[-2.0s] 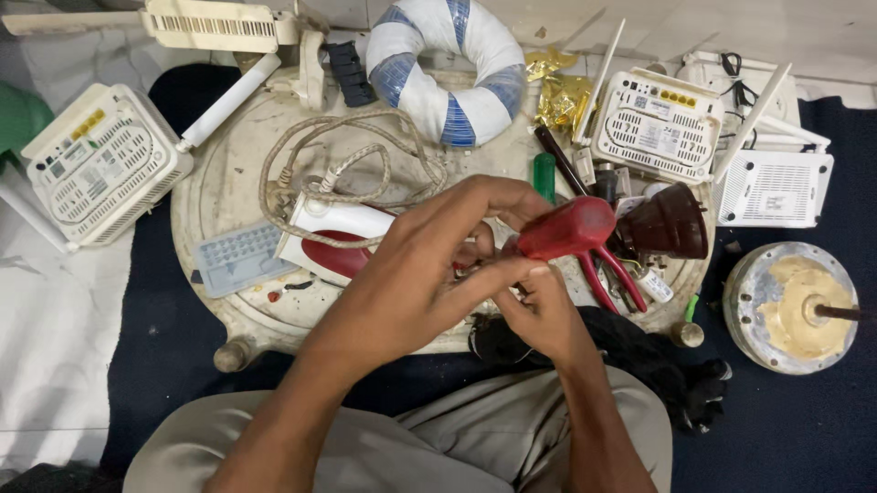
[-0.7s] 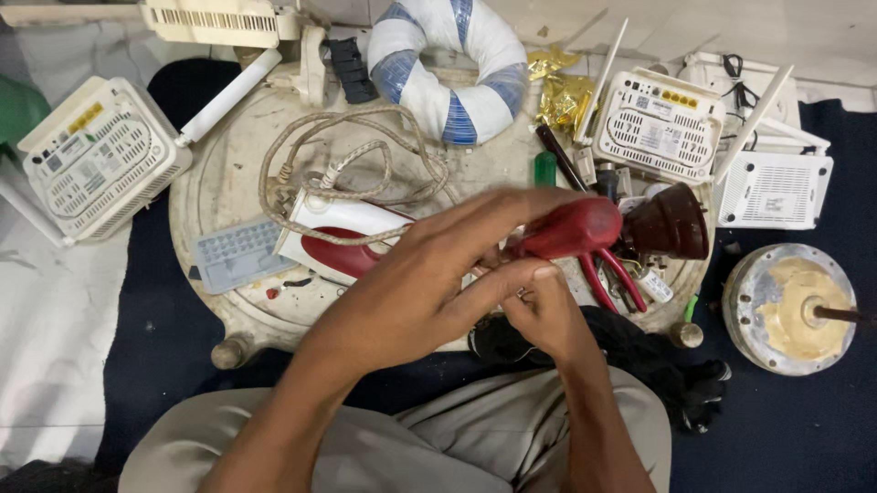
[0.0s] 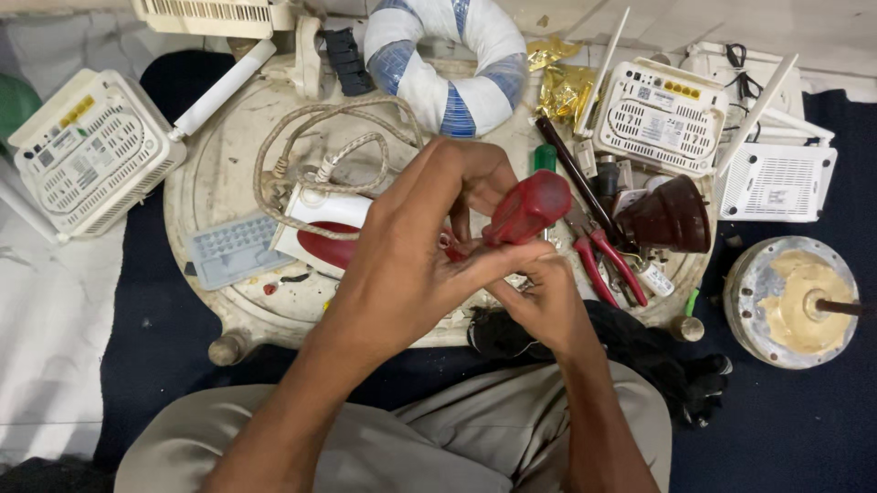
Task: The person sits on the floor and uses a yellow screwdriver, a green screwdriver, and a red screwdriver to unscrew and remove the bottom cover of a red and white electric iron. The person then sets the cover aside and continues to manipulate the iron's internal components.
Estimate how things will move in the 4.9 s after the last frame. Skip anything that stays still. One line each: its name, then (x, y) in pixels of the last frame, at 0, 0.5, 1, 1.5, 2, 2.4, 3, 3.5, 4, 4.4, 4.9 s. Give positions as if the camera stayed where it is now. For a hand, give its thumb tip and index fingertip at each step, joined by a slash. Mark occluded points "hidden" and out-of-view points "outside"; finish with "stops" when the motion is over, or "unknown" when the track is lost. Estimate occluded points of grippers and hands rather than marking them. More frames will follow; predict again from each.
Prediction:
red-handled screwdriver: (518, 216) (515, 213) (527, 210) (618, 187) (621, 188) (615, 190) (603, 197) (588, 195) (573, 193) (563, 201) (542, 244)
left hand: (544, 251)/(509, 168) (538, 253)/(513, 168) (503, 265)/(506, 187) (443, 243)/(440, 229) (441, 240)/(442, 229) (440, 239)/(440, 231) (443, 237)/(442, 229) (447, 242)/(442, 230) (470, 253)/(465, 216) (543, 245)/(558, 164) (572, 284)/(553, 196)
right hand: (493, 280)/(486, 264) (494, 274)/(496, 256) (498, 268)/(495, 251) (515, 241)/(515, 231) (517, 243)/(514, 235) (511, 248)/(511, 244) (506, 248)/(506, 242) (498, 251)/(493, 241) (492, 252)/(487, 237) (502, 270)/(501, 246) (490, 280)/(497, 261)

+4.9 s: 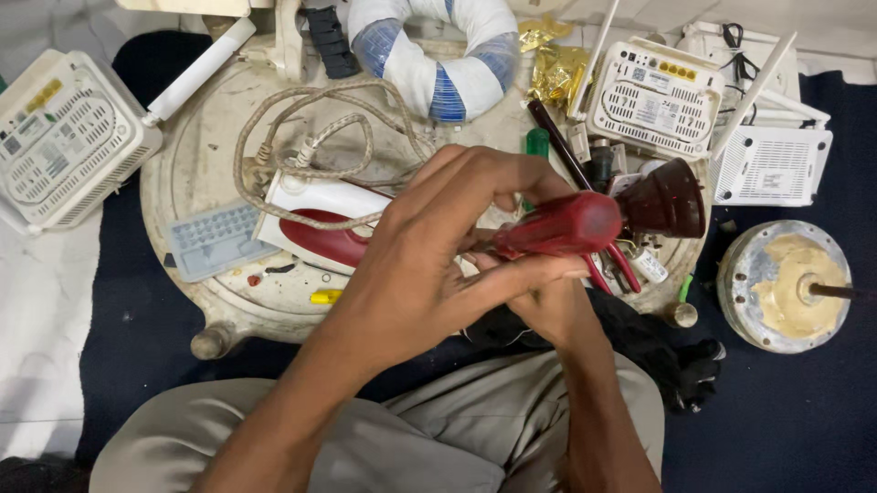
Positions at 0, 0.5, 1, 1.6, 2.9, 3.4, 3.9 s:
red-handled screwdriver: (541, 233) (527, 231) (523, 231) (521, 224) (518, 235) (526, 259) (536, 257)
left hand: (573, 274)/(553, 181) (558, 269)/(563, 179) (553, 269)/(553, 185) (514, 265)/(532, 195) (536, 274)/(524, 207) (528, 290)/(536, 230) (530, 293)/(550, 226)
right hand: (487, 270)/(494, 251) (499, 279)/(482, 257) (488, 275)/(484, 262) (484, 263)/(483, 258) (481, 277)/(475, 256) (476, 281)/(471, 263) (475, 274)/(473, 253)

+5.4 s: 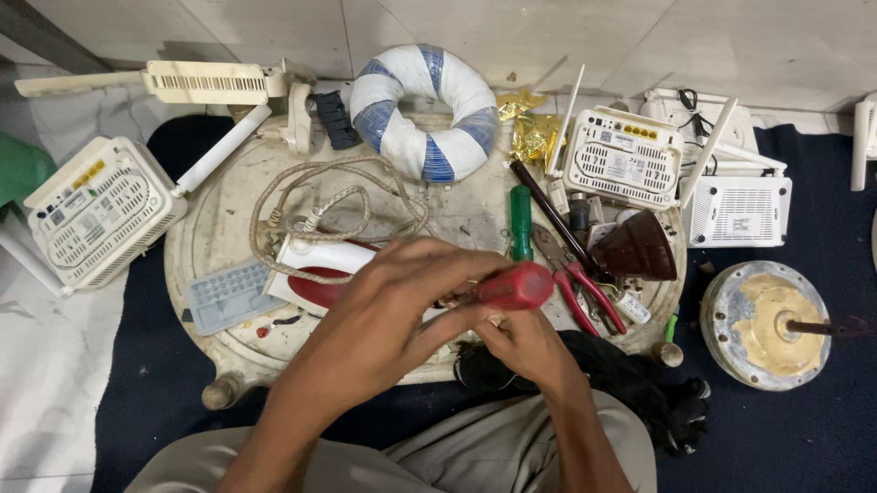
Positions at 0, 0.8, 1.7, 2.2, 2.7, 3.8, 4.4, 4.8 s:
left hand: (482, 324)/(499, 263) (500, 330)/(507, 260) (495, 337)/(509, 268) (496, 325)/(505, 267) (501, 322)/(497, 269) (495, 334)/(501, 279) (498, 327)/(493, 271) (500, 320)/(505, 268)

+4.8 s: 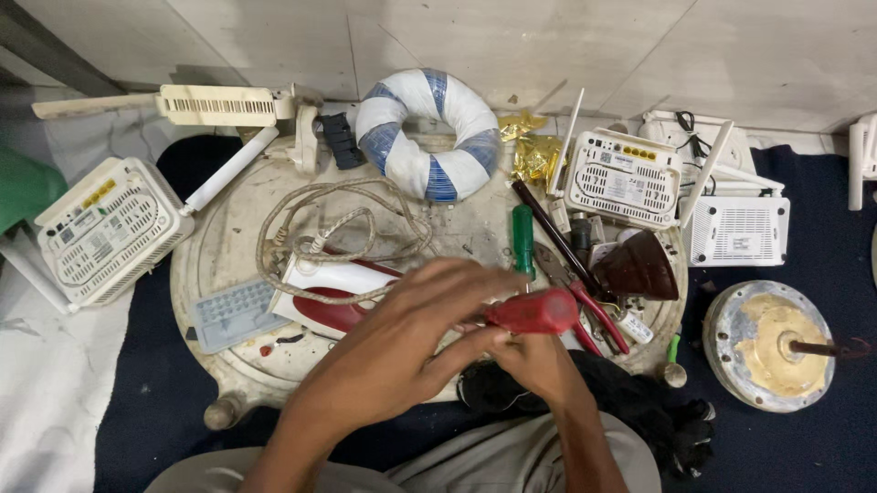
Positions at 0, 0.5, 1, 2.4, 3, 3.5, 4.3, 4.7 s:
red-handled screwdriver: (518, 314) (500, 306) (498, 307) (459, 308) (462, 292) (498, 298) (511, 287) (523, 292)
left hand: (502, 342)/(507, 291) (495, 333)/(482, 288) (495, 344)/(493, 287) (500, 339)/(492, 269) (487, 323)/(478, 272) (503, 332)/(494, 278) (487, 321)/(491, 267) (492, 317)/(504, 270)

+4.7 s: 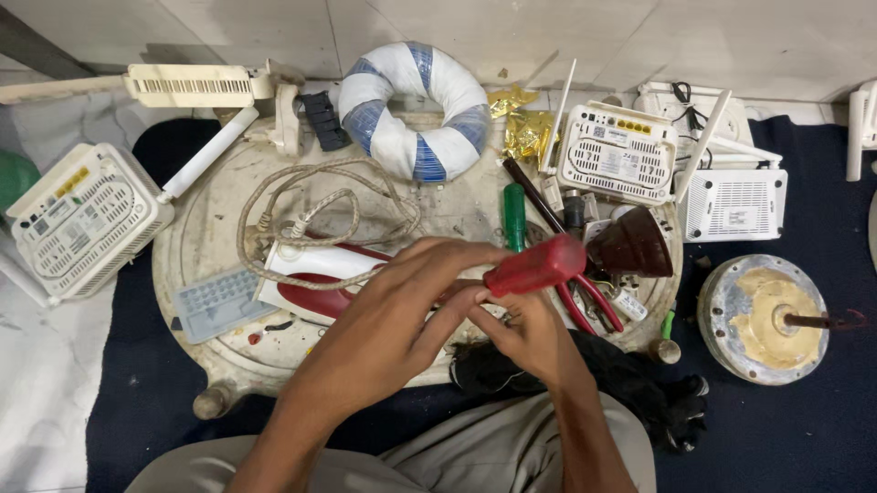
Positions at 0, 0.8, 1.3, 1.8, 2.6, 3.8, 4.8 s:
red-handled screwdriver: (518, 273) (503, 293) (514, 323) (500, 301) (481, 299) (509, 322) (487, 298)
left hand: (484, 300)/(497, 250) (486, 325)/(492, 273) (495, 343)/(510, 288) (486, 333)/(493, 280) (484, 331)/(473, 273) (492, 347)/(502, 292) (491, 327)/(487, 274)
right hand: (472, 314)/(466, 296) (472, 320)/(474, 291) (473, 332)/(475, 306) (467, 325)/(469, 298) (467, 322)/(468, 297) (462, 329)/(466, 313) (465, 319)/(470, 300)

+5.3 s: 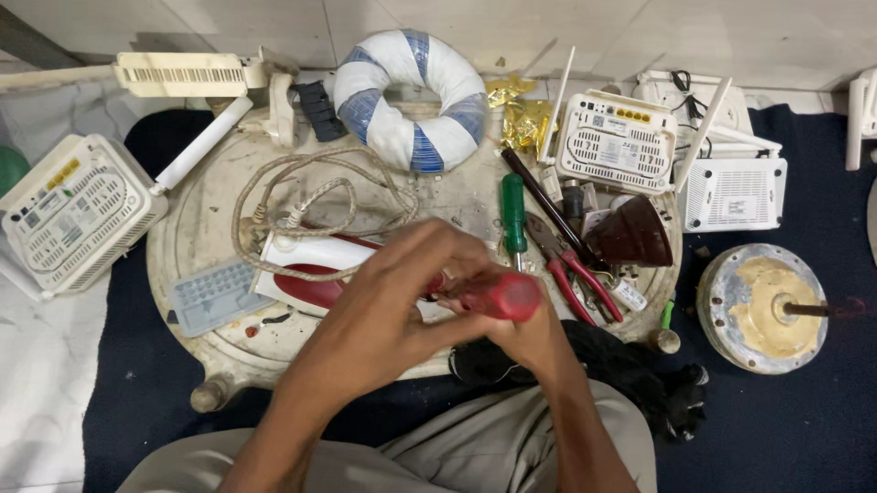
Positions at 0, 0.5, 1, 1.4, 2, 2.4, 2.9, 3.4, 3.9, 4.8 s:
red-handled screwdriver: (491, 294) (488, 286) (507, 281) (492, 287) (510, 277) (513, 281) (494, 278) (501, 291) (511, 289) (522, 284)
left hand: (496, 332)/(491, 265) (494, 321)/(488, 249) (485, 324)/(499, 262) (504, 323)/(499, 249) (486, 308)/(495, 252) (494, 317)/(500, 257) (490, 316)/(484, 261) (493, 323)/(483, 268) (500, 322)/(499, 267) (497, 321)/(502, 263)
right hand: (467, 311)/(468, 290) (466, 305)/(475, 274) (474, 307)/(471, 283) (467, 309)/(476, 274) (476, 303)/(478, 274) (477, 308)/(482, 284) (471, 311)/(475, 280) (465, 308)/(474, 282) (475, 308)/(480, 284) (474, 306)/(487, 281)

